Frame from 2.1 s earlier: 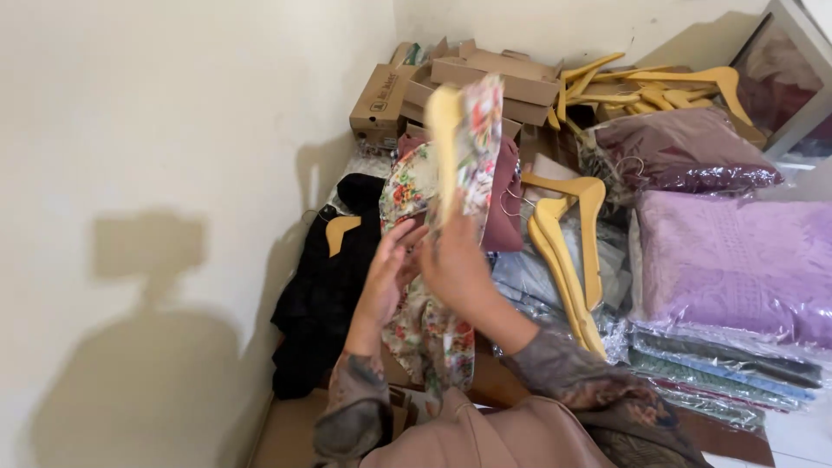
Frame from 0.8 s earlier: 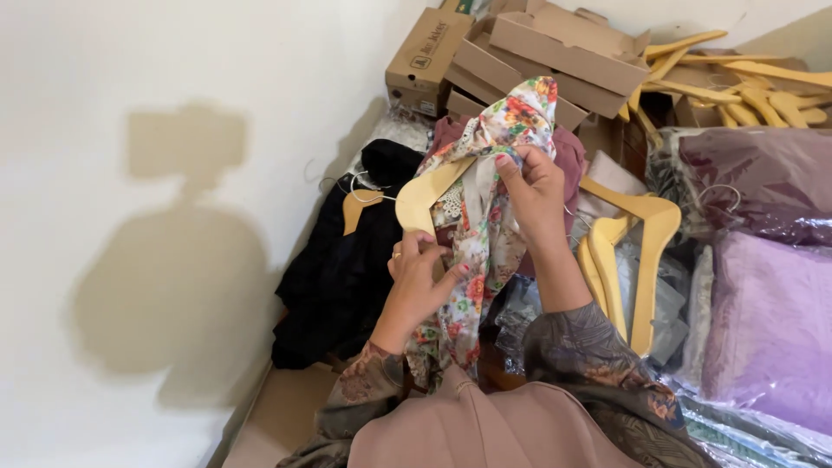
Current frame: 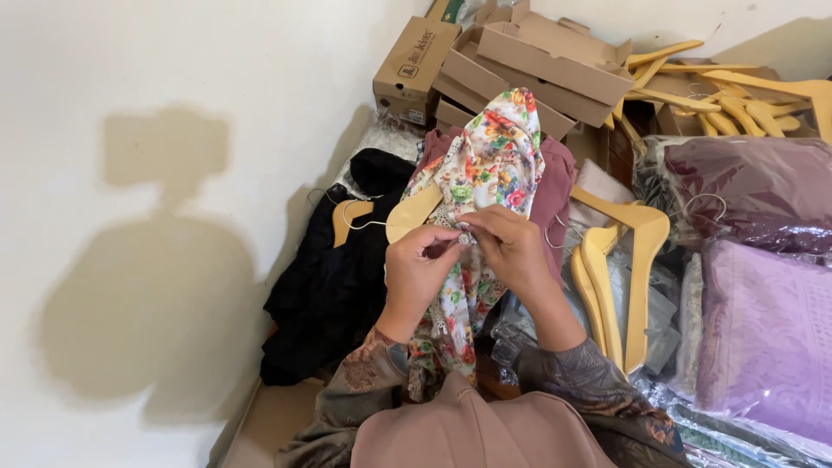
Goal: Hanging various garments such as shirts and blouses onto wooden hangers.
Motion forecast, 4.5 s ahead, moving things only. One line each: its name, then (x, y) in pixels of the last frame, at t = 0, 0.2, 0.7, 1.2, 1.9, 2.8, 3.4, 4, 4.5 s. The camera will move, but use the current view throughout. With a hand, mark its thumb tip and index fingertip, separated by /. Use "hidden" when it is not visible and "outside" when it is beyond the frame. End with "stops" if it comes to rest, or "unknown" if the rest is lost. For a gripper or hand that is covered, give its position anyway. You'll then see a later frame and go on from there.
left hand: (464, 245)/(457, 231) (459, 244)/(451, 234) (462, 249)/(455, 237) (468, 245)/(463, 232) (474, 245)/(461, 202) (477, 251)/(479, 225) (467, 253)/(473, 242) (471, 245)/(472, 229) (472, 238)/(473, 234)
right hand: (476, 228)/(463, 214) (478, 235)/(461, 222) (471, 251)/(471, 235) (481, 242)/(480, 230) (485, 237)/(487, 227) (490, 251)/(486, 237) (492, 249)/(484, 234) (484, 252)/(480, 240) (495, 245)/(488, 238)

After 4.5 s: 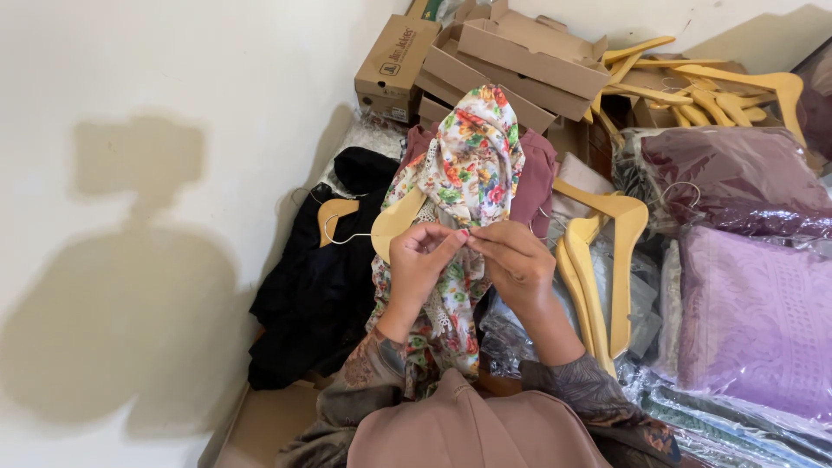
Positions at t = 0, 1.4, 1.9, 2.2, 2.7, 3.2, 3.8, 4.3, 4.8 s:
floral blouse with lace collar: (455, 214) (465, 216) (453, 226) (449, 243) (454, 317) (461, 329) (441, 322) (442, 234) (380, 261)
wooden hanger: (390, 225) (394, 226) (400, 211) (430, 225) (475, 223) (455, 201) (446, 181) (551, 41) (418, 94)
left hand: (458, 238)/(460, 235) (454, 232)/(452, 212) (432, 248)/(422, 219) (339, 267)/(335, 265) (353, 257)/(344, 241) (336, 257)/(318, 242) (246, 243)/(256, 242) (482, 322)/(470, 293) (316, 301)/(304, 286)
right hand: (482, 243)/(474, 237) (448, 296)/(465, 262) (440, 296)/(464, 259) (473, 287)/(488, 252) (581, 304)/(572, 261) (562, 277)/(571, 246) (554, 282)/(559, 260) (544, 245)/(547, 213) (421, 269)/(437, 233)

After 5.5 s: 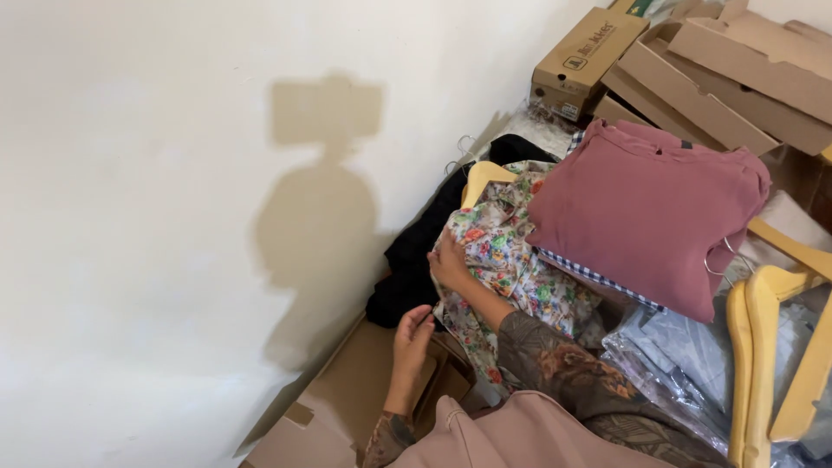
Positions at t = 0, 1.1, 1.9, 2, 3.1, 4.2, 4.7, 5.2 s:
floral blouse with lace collar: (507, 260) (507, 305) (465, 253) (462, 265) (460, 288) (466, 286) (460, 282) (468, 278)
wooden hanger: (484, 175) (397, 208) (427, 140) (436, 142) (471, 199) stops
left hand: (429, 323)/(426, 309) (364, 295)/(344, 292) (410, 243)/(406, 250) (417, 235)/(409, 240) (540, 261)/(521, 235) (535, 354)/(535, 318) (421, 246)/(415, 239) (513, 328)/(512, 299)
right hand: (431, 255)/(448, 225) (636, 277)/(629, 229) (533, 355)/(522, 331) (534, 361)/(524, 335) (689, 399)/(730, 373) (676, 398)/(715, 373) (672, 396)/(709, 372) (680, 393)/(719, 369)

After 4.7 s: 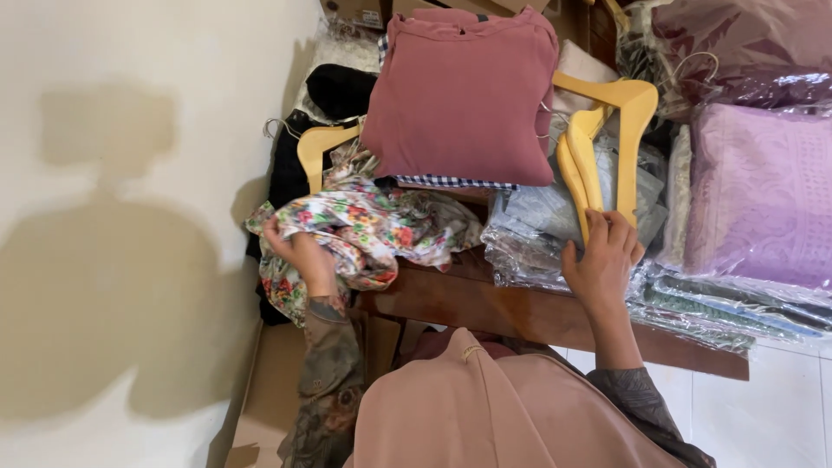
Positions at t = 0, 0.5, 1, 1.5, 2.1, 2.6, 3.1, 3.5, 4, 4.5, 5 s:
floral blouse with lace collar: (348, 237) (351, 231) (312, 262) stops
mauve blouse: (464, 99) (464, 99) (477, 86) (451, 61) (418, 158) (360, 215) (367, 232) (391, 282) (401, 272) (397, 275) (406, 275)
left hand: (292, 218)/(283, 213) (424, 252)/(413, 224) (440, 129)/(442, 129) (392, 93)/(413, 80) (376, 155)/(395, 128) (371, 219)/(377, 191) (378, 244)/(340, 201) (426, 249)/(424, 237) (430, 243)/(423, 235) (428, 240)/(424, 235) (430, 238)/(430, 228)
right hand: (570, 247)/(590, 212) (575, 241)/(596, 206) (576, 242)/(600, 209) (584, 243)/(599, 210) (566, 198)/(575, 160) (440, 229)/(443, 197) (434, 236)/(431, 230) (448, 245)/(442, 237) (450, 250)/(447, 242) (445, 246)/(443, 237) (446, 235)/(448, 230)

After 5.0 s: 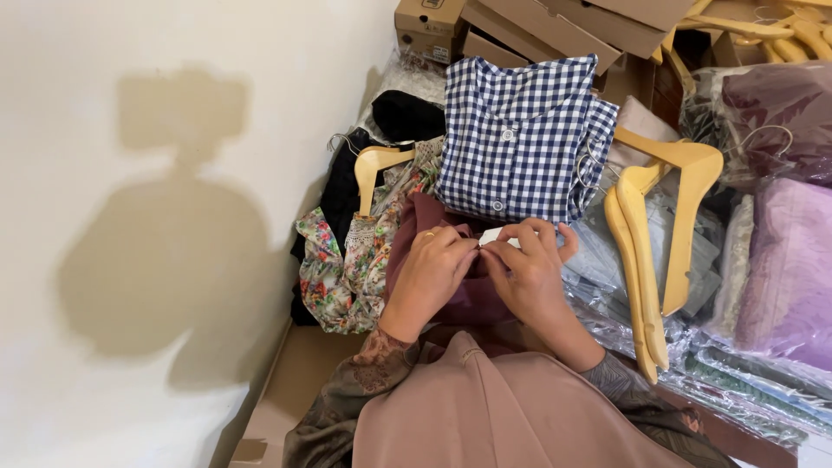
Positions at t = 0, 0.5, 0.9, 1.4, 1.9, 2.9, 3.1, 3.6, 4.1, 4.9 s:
mauve blouse: (468, 273) (466, 276) (468, 277) (465, 279) (465, 280) (483, 282) (490, 288) (453, 260) (457, 266) (461, 270)
wooden hanger: (702, 162) (702, 162) (702, 162) (702, 162) (702, 162) (692, 173) (703, 168) (581, 193) (551, 236) (649, 297)
left hand: (473, 254)/(473, 245) (472, 264)/(470, 261) (473, 271)/(471, 268) (470, 264)/(473, 257) (472, 263)/(472, 255) (488, 267)/(486, 254) (500, 269)/(498, 257) (562, 281)/(560, 243) (509, 291)/(497, 286) (449, 225)/(446, 224)
right hand: (488, 254)/(492, 249) (482, 263)/(487, 260) (490, 258)/(488, 258) (484, 262)/(482, 259) (481, 265)/(484, 255) (653, 259)/(700, 239) (657, 254)/(681, 235) (527, 291)/(572, 277) (584, 253)/(611, 199) (633, 316)/(652, 297)

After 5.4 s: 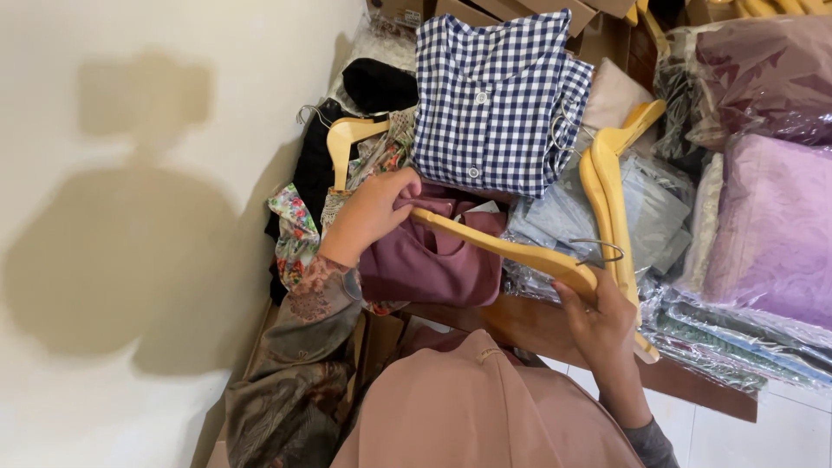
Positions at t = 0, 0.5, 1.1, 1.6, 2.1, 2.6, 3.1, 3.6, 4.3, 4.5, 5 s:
mauve blouse: (433, 250) (431, 248) (457, 213) (468, 200) (444, 228) (452, 236) (452, 197) (460, 232) (447, 228) (449, 221) (465, 241)
wooden hanger: (578, 276) (577, 265) (616, 261) (651, 258) (614, 274) (603, 298) (586, 280) (665, 299) (682, 292) (700, 305) (734, 331)
left hand: (417, 205)/(413, 193) (377, 206)/(400, 194) (542, 282)/(587, 219) (451, 141)/(435, 69) (367, 141)/(362, 138) (445, 180)/(421, 140) (488, 240)/(483, 228) (405, 159)/(394, 162) (434, 160)/(422, 102) (425, 135)/(436, 113) (481, 131)/(487, 93)
right hand: (558, 283)/(579, 268) (561, 278)/(576, 263) (531, 267)/(554, 234) (607, 262)/(630, 257) (582, 281)/(596, 257) (566, 284)/(590, 274) (553, 267)/(580, 255) (611, 272)/(645, 263) (639, 283)/(662, 271) (658, 290)/(684, 276) (668, 315)/(695, 299)

